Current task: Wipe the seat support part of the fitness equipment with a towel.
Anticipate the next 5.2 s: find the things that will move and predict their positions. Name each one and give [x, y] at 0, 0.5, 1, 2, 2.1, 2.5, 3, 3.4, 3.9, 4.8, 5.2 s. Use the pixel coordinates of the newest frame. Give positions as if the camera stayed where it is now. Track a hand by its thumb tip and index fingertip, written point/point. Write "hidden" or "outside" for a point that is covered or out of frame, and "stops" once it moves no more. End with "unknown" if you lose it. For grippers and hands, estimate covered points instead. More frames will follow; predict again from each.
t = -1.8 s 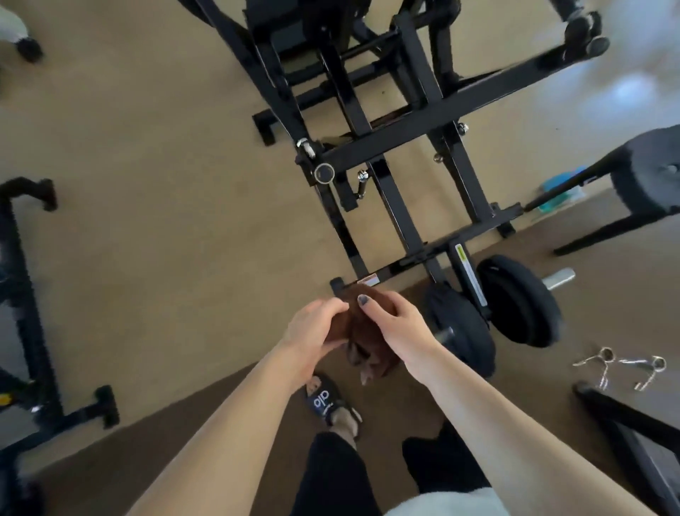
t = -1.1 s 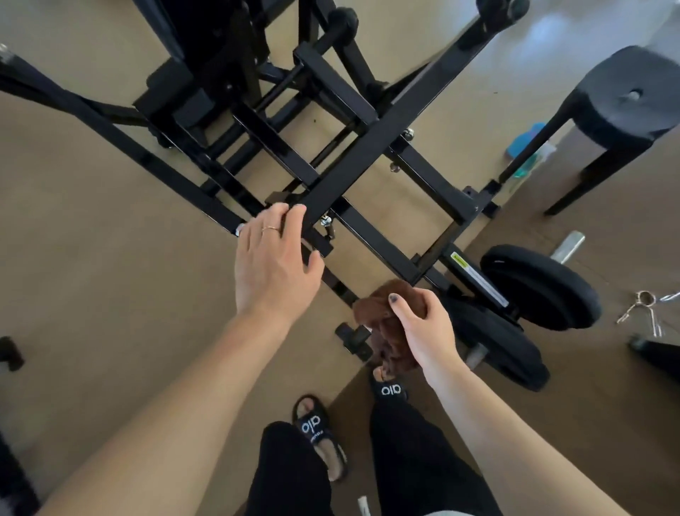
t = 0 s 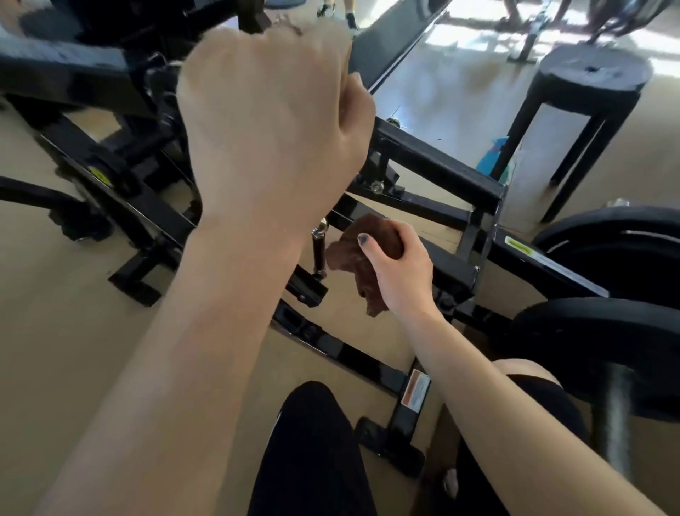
brown towel: [361, 261] [377, 206] [382, 219] [392, 241] [427, 256] [411, 249] [433, 259] [446, 242] [466, 171] [448, 177] [425, 169]
right hand: [366, 231]/[380, 219] [375, 196]/[387, 174] [345, 207]/[350, 191] [402, 224]/[409, 219] [440, 242]/[447, 237] [420, 231]/[429, 228] [446, 245]/[447, 233] [461, 225]/[458, 223] [486, 154]/[484, 159] [461, 155]/[463, 157] [434, 153]/[437, 149]

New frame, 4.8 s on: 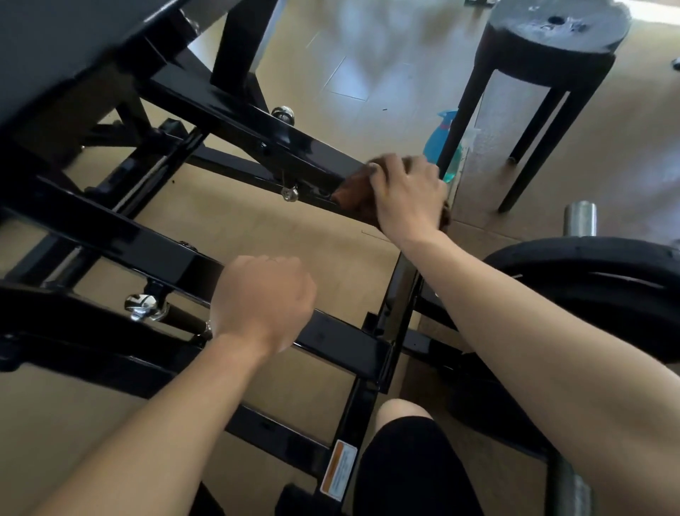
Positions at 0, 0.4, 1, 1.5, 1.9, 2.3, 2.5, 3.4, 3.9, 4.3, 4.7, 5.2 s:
brown towel: [363, 194] [331, 184] [394, 234] [405, 263] [487, 296] [395, 271] [439, 283] [435, 273] [400, 325] [378, 387] [396, 351] [408, 345]
left hand: [305, 270]/[291, 291] [301, 268]/[291, 290] [301, 272]/[289, 292] [300, 273]/[290, 293] [301, 269]/[288, 291] [303, 271]/[290, 295] [300, 270]/[289, 292] [303, 271]/[284, 292] [314, 304]/[309, 300] [359, 415]/[357, 396] [388, 421]/[374, 364] [376, 425]/[365, 369]
right hand: [377, 165]/[384, 163] [338, 163]/[347, 152] [403, 224]/[416, 212] [420, 255]/[432, 247] [516, 294]/[531, 296] [405, 259]/[421, 249] [464, 271]/[477, 272] [466, 260]/[478, 259] [431, 326]/[433, 314] [381, 372]/[393, 363] [406, 345]/[420, 336] [415, 343]/[420, 328]

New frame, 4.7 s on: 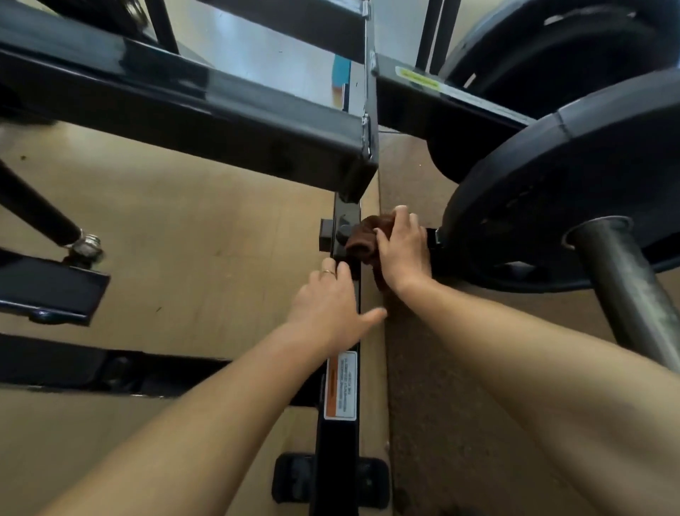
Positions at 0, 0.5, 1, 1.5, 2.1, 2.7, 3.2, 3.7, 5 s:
brown towel: [369, 243] [379, 238] [373, 244] [374, 259] [322, 218] [339, 224] [329, 228] [338, 296] [326, 472]
left hand: [385, 306]/[348, 253] [372, 319]/[339, 267] [375, 322]/[350, 253] [372, 323]/[347, 254] [371, 323]/[345, 254] [372, 324]/[346, 255] [369, 322]/[342, 256] [331, 324]/[315, 308] [320, 343]/[326, 313]
right hand: [378, 229]/[389, 214] [386, 229]/[386, 216] [378, 232]/[377, 223] [384, 232]/[380, 228] [322, 209]/[333, 190] [347, 204]/[357, 196] [334, 217]/[338, 204] [342, 305]/[344, 284] [343, 488]/[329, 445]

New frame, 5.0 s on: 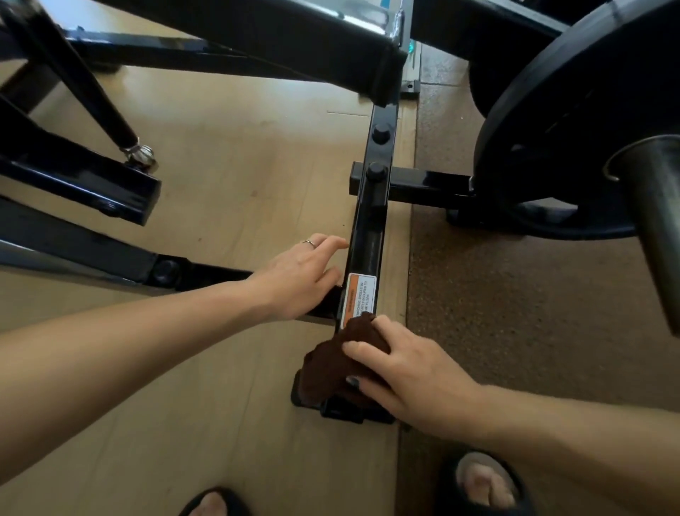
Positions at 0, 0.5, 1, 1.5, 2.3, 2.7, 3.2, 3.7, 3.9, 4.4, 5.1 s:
brown towel: [338, 367] [331, 376] [351, 318] [341, 326] [332, 173] [357, 156] [324, 231] [327, 261] [338, 276] [244, 262] [217, 257]
left hand: [342, 264]/[350, 240] [340, 296]/[344, 262] [338, 297]/[338, 289] [329, 235]/[338, 235] [332, 161]/[318, 136] [356, 152]/[354, 144] [332, 216]/[342, 208] [323, 271]/[337, 243] [337, 298]/[344, 267] [247, 276]/[245, 248] [209, 280]/[211, 249]
right hand: [353, 380]/[343, 347] [348, 387]/[348, 359] [365, 322]/[360, 295] [352, 325]/[342, 298] [360, 207]/[368, 182] [354, 227]/[365, 201] [356, 226]/[363, 199] [362, 226]/[368, 203] [362, 228]/[362, 203] [355, 223]/[359, 195] [252, 243]/[251, 252]

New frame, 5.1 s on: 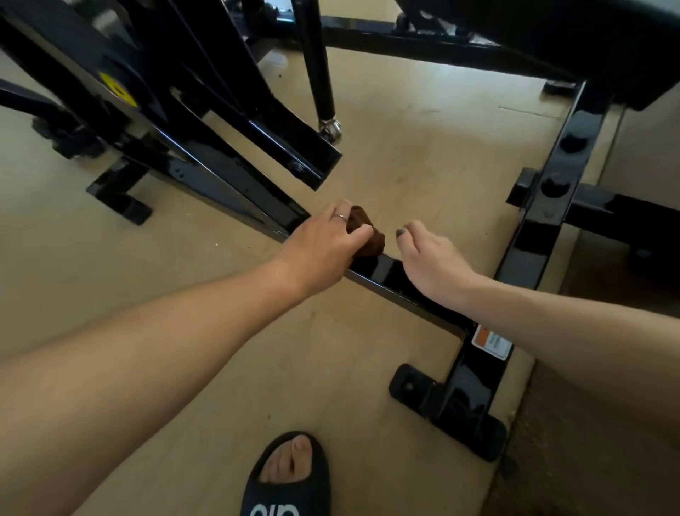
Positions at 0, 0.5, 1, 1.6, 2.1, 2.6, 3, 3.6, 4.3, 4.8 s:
brown towel: [363, 234] [308, 216] [308, 210] [288, 196] [204, 142] [295, 206] [240, 143] [316, 120] [350, 162] [269, 123]
left hand: [351, 253]/[361, 226] [301, 233]/[310, 199] [280, 238]/[300, 205] [266, 223]/[282, 186] [171, 176]/[182, 125] [268, 237]/[288, 195] [231, 169]/[231, 119] [308, 152]/[319, 111] [329, 184]/[346, 147] [265, 155]/[268, 97]
right hand: [400, 230]/[393, 238] [354, 210]/[353, 232] [349, 237]/[362, 253] [342, 245]/[367, 259] [345, 247]/[370, 261] [346, 248]/[367, 259] [347, 247]/[371, 263] [346, 248]/[370, 262] [348, 251]/[371, 260] [331, 225]/[350, 213]

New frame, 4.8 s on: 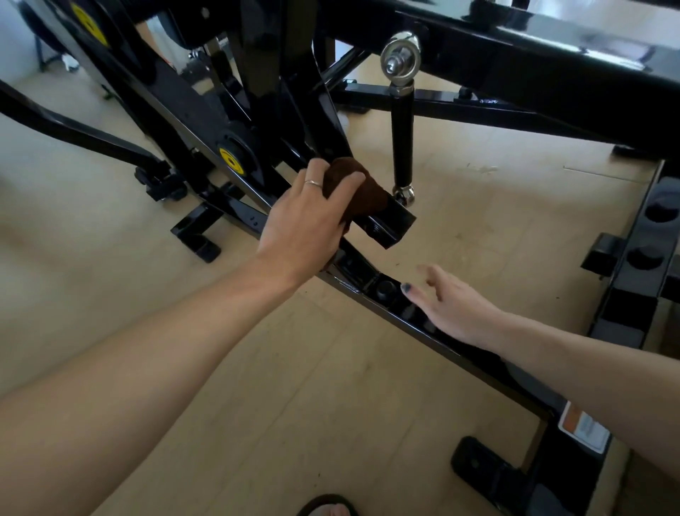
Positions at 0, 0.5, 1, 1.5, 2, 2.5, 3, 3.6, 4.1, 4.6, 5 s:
brown towel: [353, 189] [306, 187] [339, 245] [316, 181] [324, 177] [301, 126] [297, 163] [262, 115] [256, 84] [228, 130] [217, 142]
left hand: [345, 217]/[355, 169] [291, 161]/[276, 126] [331, 215]/[329, 198] [295, 153]/[291, 145] [295, 149]/[292, 143] [266, 84]/[261, 80] [274, 118]/[270, 110] [243, 89]/[230, 60] [233, 58]/[222, 9] [206, 97]/[206, 72] [204, 117]/[213, 90]
right hand: [400, 283]/[415, 269] [380, 236]/[402, 192] [373, 238]/[390, 194] [373, 237]/[394, 197] [374, 237]/[392, 199] [372, 238]/[392, 197] [359, 227]/[362, 164] [339, 223]/[354, 151] [337, 229]/[359, 150] [310, 224]/[332, 155] [297, 262]/[312, 201]

